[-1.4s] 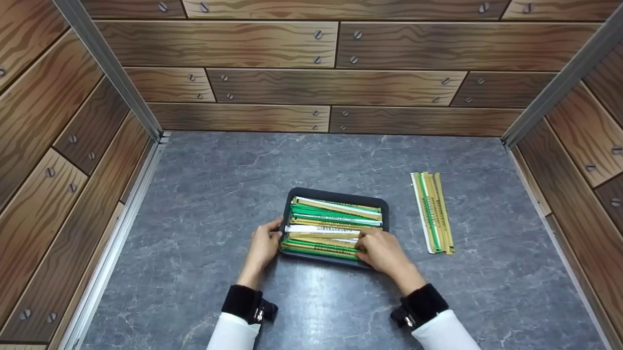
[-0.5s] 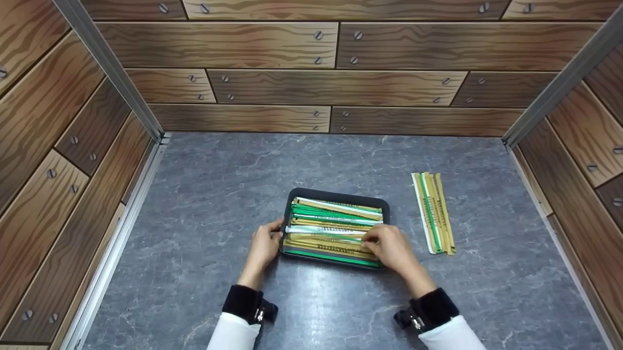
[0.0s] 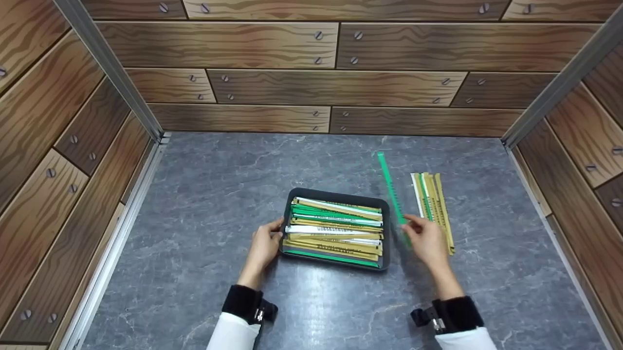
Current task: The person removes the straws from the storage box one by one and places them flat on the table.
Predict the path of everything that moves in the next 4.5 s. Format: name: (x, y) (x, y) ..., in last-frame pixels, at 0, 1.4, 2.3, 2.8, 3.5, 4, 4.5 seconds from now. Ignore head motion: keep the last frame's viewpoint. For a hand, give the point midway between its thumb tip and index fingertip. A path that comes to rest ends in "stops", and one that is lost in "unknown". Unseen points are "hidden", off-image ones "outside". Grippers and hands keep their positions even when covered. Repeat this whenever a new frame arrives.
green wrapped straw: (394, 197) (414, 212) stops
gold wrapped straw: hidden hidden (330, 243) (332, 249) (385, 194) (426, 205) (422, 211)
right hand: (408, 224) (397, 230) (365, 243) (368, 246) (395, 226) (431, 224) (431, 225)

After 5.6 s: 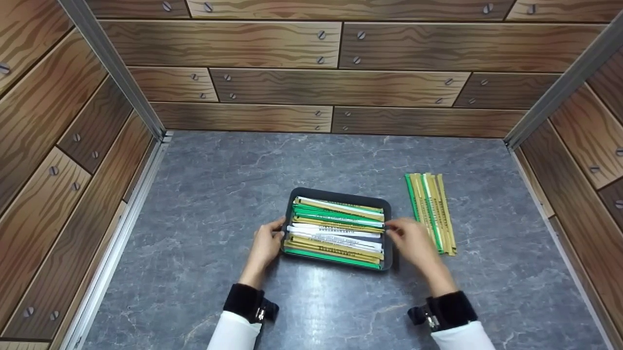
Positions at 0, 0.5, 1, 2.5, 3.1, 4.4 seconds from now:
gold wrapped straw: hidden (330, 248) (329, 249) (407, 202) (446, 209) (447, 213)
right hand: (393, 231) (366, 257) (365, 256) (422, 223) (456, 223) (365, 245)

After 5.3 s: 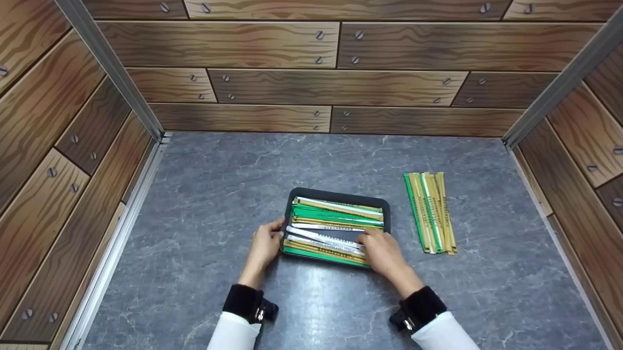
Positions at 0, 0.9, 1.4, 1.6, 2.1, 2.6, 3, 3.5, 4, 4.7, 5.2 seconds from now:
white wrapped straw: (330, 241) (350, 207) (411, 201) (429, 208) (435, 210) stops
left hand: (293, 228) (293, 227) (292, 228) (292, 228) (292, 227) (292, 228) (293, 228) (293, 227) (293, 224) (324, 228) (324, 226)
right hand: (368, 248) (375, 235) (423, 226) (438, 226) (446, 226) (449, 224) (416, 218) (400, 220) stops

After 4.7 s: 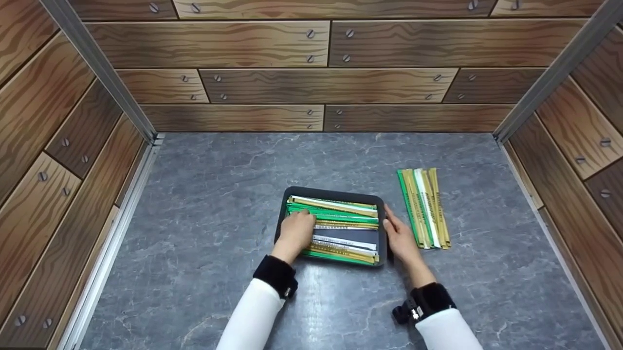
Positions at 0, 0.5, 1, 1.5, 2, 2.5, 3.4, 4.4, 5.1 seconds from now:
gold wrapped straw: (335, 224) (336, 226) (333, 223) (327, 223) (286, 182) (219, 207) (211, 215) stops
green wrapped straw: hidden hidden hidden hidden (331, 222) (331, 222) (331, 222) (332, 224) (333, 203)
left hand: (319, 227) (320, 224) (317, 227) (313, 224) (277, 209) (227, 227) (246, 217) (315, 228) (317, 223)

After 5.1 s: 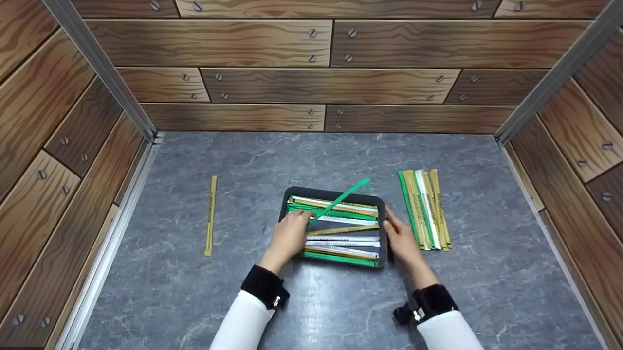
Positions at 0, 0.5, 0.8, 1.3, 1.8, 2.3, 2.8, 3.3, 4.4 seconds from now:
green wrapped straw: (334, 203) (302, 175) (269, 178) (222, 201) (218, 213) stops
left hand: (318, 224) (299, 210) (274, 209) (235, 224) (228, 231) (288, 221) (315, 236) (313, 236) (311, 240)

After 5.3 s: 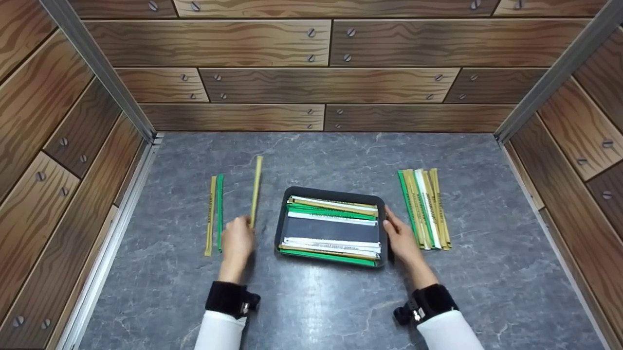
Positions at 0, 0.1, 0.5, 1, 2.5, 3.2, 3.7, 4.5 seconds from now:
gold wrapped straw: (255, 197) (248, 201) (227, 213) (221, 215) stops
white wrapped straw: hidden hidden (331, 241) (331, 241) (333, 242) (332, 244) (330, 216) (257, 191)
left hand: (263, 228) (255, 231) (236, 239) (225, 241) (315, 243) (313, 241) (310, 232) (253, 219)

